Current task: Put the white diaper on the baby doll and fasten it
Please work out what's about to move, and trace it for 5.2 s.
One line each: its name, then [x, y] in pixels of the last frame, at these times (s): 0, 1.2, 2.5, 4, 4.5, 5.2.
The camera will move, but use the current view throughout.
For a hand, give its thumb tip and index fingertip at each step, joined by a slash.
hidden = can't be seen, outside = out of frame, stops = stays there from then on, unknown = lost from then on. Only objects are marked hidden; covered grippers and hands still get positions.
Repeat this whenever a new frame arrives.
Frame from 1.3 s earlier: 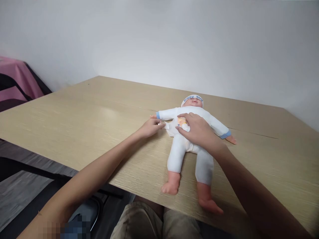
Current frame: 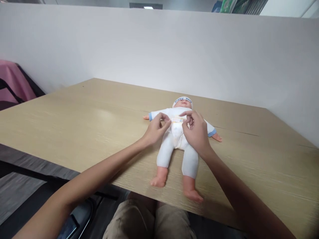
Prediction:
white diaper with orange print: [176, 131] [182, 135] stops
left hand: [170, 122]/[168, 122] [177, 145]/[172, 146] [175, 135]/[172, 139] [173, 132]/[171, 137] [172, 132]/[171, 137] [159, 126]/[157, 125]
right hand: [186, 122]/[181, 118] [183, 150]/[183, 147] [185, 144]/[186, 148] [185, 141]/[187, 145] [185, 141]/[189, 146] [202, 133]/[201, 136]

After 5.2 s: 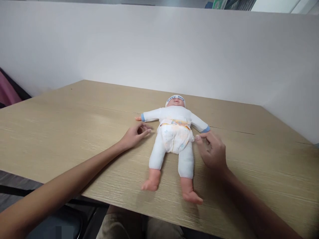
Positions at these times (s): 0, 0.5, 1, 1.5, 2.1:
baby doll in white clothes: [174, 125] [174, 125] outside outside outside
white diaper with orange print: [175, 137] [175, 136] outside outside outside
left hand: [151, 129]/[150, 127] [160, 119]/[155, 116] outside outside outside
right hand: [197, 136]/[197, 138] [191, 123]/[194, 120] [217, 205]/[205, 179] outside outside

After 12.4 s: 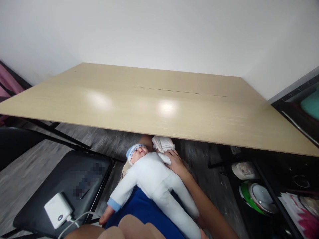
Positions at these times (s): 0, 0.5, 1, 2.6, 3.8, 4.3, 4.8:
baby doll in white clothes: [157, 183] [153, 185] [154, 196] [171, 111] [171, 96] [171, 93] [169, 90]
white diaper with orange print: [163, 144] [163, 144] [163, 144] [163, 144] [163, 144] [163, 144] [168, 149]
right hand: [165, 163]/[161, 155] [161, 162]/[158, 156] [163, 161]/[158, 155] [187, 105]/[189, 103] unknown

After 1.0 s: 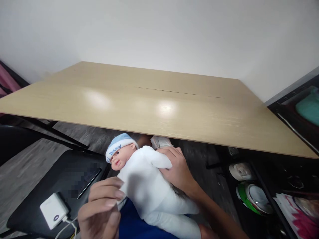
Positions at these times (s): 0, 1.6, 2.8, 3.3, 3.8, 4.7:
baby doll in white clothes: [152, 196] [170, 112] [171, 97] [170, 94] [169, 91] [169, 91]
white diaper with orange print: [161, 142] [161, 142] [161, 142] [161, 142] [166, 149] [169, 169]
right hand: [161, 161]/[156, 155] [186, 105]/[188, 104] unknown

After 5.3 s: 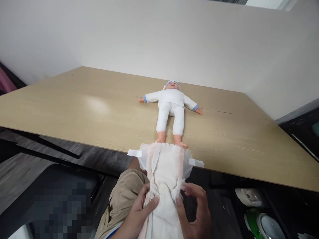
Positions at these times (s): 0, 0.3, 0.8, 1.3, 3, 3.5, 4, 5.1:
baby doll in white clothes: [171, 105] [171, 105] [171, 105] [171, 105] [177, 101] [174, 97] [171, 98] [171, 104]
white diaper with orange print: [164, 189] [164, 187] [162, 186] [162, 168] hidden hidden [169, 124] [169, 124]
left hand: [159, 194]/[158, 186] [161, 203]/[161, 191] [156, 192]/[156, 184] [156, 130]/[169, 121] [192, 96]/[187, 92] [190, 91]/[188, 89] [185, 106]/[185, 100] [145, 127]/[160, 126]
right hand: [180, 194]/[184, 183] [158, 169]/[159, 149] [157, 164]/[159, 145] [157, 163]/[157, 145] unknown

